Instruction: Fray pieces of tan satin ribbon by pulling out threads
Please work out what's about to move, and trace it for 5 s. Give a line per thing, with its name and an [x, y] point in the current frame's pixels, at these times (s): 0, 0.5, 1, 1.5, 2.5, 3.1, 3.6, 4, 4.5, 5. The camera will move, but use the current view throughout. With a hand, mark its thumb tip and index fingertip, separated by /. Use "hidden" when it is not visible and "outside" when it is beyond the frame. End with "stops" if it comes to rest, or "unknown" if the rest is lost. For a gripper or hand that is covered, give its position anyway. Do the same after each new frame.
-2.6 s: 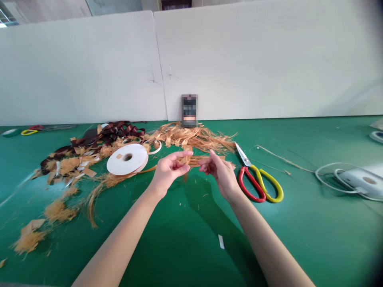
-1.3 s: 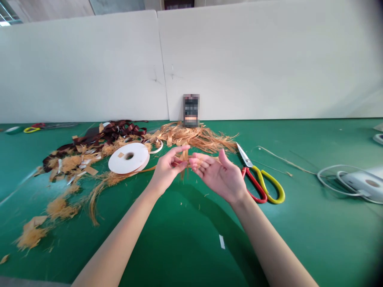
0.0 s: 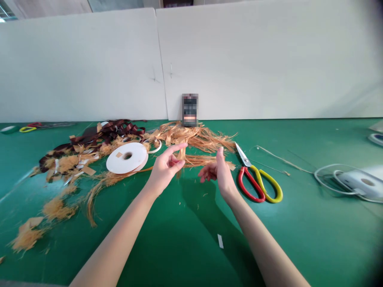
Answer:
partly frayed tan satin ribbon piece: [182, 154] [189, 156] [181, 156] [186, 156] [191, 157] [187, 158] [188, 160] [197, 163] [190, 163] [188, 162]
left hand: [186, 161]/[186, 144] [191, 168]/[194, 152] [184, 164]/[187, 151] [188, 167]/[193, 152] [192, 172]/[197, 155] [190, 168]/[192, 151] [190, 170]/[194, 154] [193, 174]/[202, 158] [195, 165]/[195, 156] [190, 167]/[195, 154]
right hand: [220, 147]/[200, 174] [231, 147]/[218, 143] [233, 144]/[213, 154] [215, 149]/[199, 161] [222, 147]/[202, 149] [208, 151]/[190, 178] [232, 144]/[207, 151] [218, 147]/[216, 187] [217, 148]/[200, 180] [228, 147]/[224, 183]

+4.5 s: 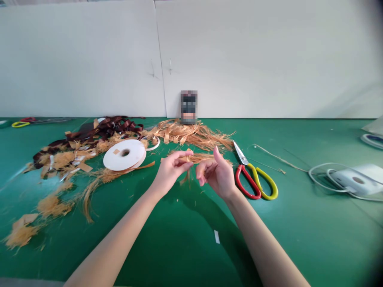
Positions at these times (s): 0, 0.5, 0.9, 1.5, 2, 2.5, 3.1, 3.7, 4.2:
partly frayed tan satin ribbon piece: [189, 160] [186, 159] [191, 162] [191, 161] [182, 158] [175, 145] [178, 147] [171, 150] [179, 153]
left hand: [193, 162]/[193, 154] [188, 165]/[193, 152] [191, 168]/[198, 155] [190, 168]/[196, 154] [185, 162]/[189, 149] [188, 162]/[181, 142] [189, 163]/[187, 143] [175, 155]/[175, 136] [188, 160]/[182, 138]
right hand: [215, 146]/[198, 177] [227, 144]/[221, 180] [213, 145]/[195, 171] [196, 156]/[189, 148] [209, 148]/[193, 152] [195, 162]/[188, 147] [190, 164]/[186, 151] [193, 167]/[190, 151] [198, 164]/[191, 153]

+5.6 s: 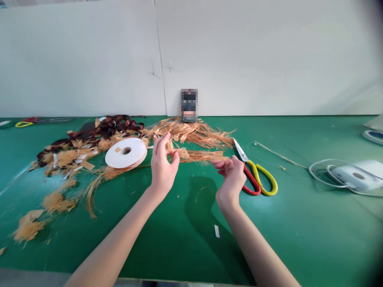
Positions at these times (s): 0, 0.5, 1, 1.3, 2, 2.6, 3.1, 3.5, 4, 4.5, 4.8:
scissors with red and yellow handles: [250, 167] [250, 167] [250, 167] [249, 166] [267, 164] [222, 188] [205, 185] [203, 184] [202, 183] [207, 185] [222, 186]
partly frayed tan satin ribbon piece: [171, 148] [181, 153] [170, 156] [171, 157] [171, 154] [171, 151] [170, 155] [172, 155] [173, 156] [171, 154] [166, 152]
small coil of tan thread: [183, 155] [189, 167] [124, 174] stops
left hand: [176, 151]/[173, 134] [183, 159]/[187, 142] [167, 145]/[176, 147] [171, 145]/[178, 148] [175, 153]/[179, 145] [167, 153]/[177, 145] [165, 155]/[175, 146] [163, 154]/[173, 145] [164, 155]/[174, 145] [162, 154]/[171, 141] [163, 145]/[171, 141]
right hand: [232, 157]/[218, 166] [191, 163]/[193, 162] [219, 162]/[221, 161] [252, 178]/[259, 174] [262, 177]/[267, 185] [220, 206]/[234, 190] [204, 202]/[217, 186] [199, 203]/[214, 186] [207, 196]/[215, 192] [213, 197]/[220, 197] [230, 197]/[235, 198]

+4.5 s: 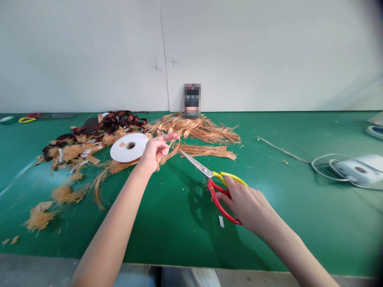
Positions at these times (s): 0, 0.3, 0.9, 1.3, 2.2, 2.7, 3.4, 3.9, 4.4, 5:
scissors with red and yellow handles: [212, 178] [227, 179] [258, 159] [261, 163] stops
partly frayed tan satin ribbon piece: [177, 148] [172, 146] [180, 144] [190, 151] [204, 156] [204, 160] [207, 149] [204, 155] [208, 165] [203, 165]
left hand: [168, 148]/[177, 135] [169, 139]/[177, 135] [188, 144]/[186, 137] [195, 149]/[192, 139] [197, 154]/[197, 150] [198, 160]/[201, 155] [169, 136]/[167, 132] [198, 149]/[187, 150] [206, 161]/[201, 156] [198, 149]/[194, 146]
right hand: [218, 190]/[224, 190] [234, 190]/[239, 191] [256, 162]/[270, 166] [234, 157]/[239, 147] [208, 159]/[215, 161] [211, 160]/[209, 154] [214, 153]/[213, 147] [208, 159]/[208, 151] [206, 157]/[207, 149] [210, 154]/[215, 148]

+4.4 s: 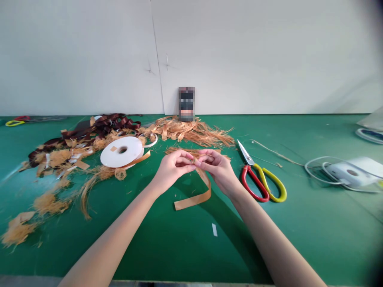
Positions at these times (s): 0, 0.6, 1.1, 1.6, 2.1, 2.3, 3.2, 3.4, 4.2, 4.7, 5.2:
partly frayed tan satin ribbon piece: [200, 171] [195, 170] [194, 171] [195, 170] [193, 171] [192, 170] [193, 168] [202, 163] [208, 147] [214, 136] [208, 137]
left hand: [198, 166]/[193, 161] [190, 154]/[186, 150] [193, 160]/[188, 155] [178, 148]/[174, 146] [195, 162]/[189, 154] [193, 159]/[186, 153] [184, 154]/[178, 146] [169, 147]/[165, 140] [204, 142]/[199, 149] [178, 142]/[170, 155] [190, 139]/[193, 141]
right hand: [197, 162]/[200, 153] [201, 159]/[207, 153] [197, 163]/[203, 156] [199, 161]/[205, 153] [199, 160]/[203, 153] [201, 158]/[206, 151] [192, 164]/[196, 158] [196, 159]/[201, 151] [204, 141]/[209, 127] [209, 137]/[218, 124] [207, 136]/[207, 123]

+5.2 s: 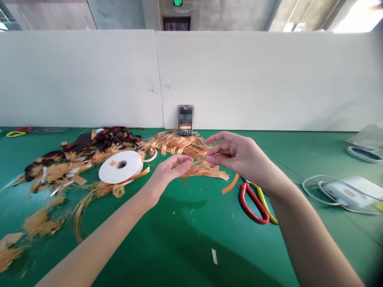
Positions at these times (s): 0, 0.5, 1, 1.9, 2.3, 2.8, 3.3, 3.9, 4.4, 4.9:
partly frayed tan satin ribbon piece: [206, 159] [202, 163] [204, 164] [206, 161] [201, 163] [203, 175] [219, 167] [206, 167] [202, 170] [200, 171]
left hand: [189, 161]/[192, 161] [193, 166]/[193, 167] [189, 172]/[188, 176] [186, 160]/[191, 160] [196, 163]/[192, 169] [193, 178]/[185, 176] [172, 150]/[163, 168] [202, 167]/[202, 164] [198, 164]/[197, 165] [198, 167]/[197, 168]
right hand: [206, 159]/[205, 146] [202, 162]/[200, 149] [206, 162]/[206, 148] [206, 163]/[206, 148] [201, 161]/[207, 150] [196, 172]/[204, 158] [215, 162]/[217, 154] [208, 159]/[218, 157] [203, 157]/[209, 154] [197, 159]/[196, 154]

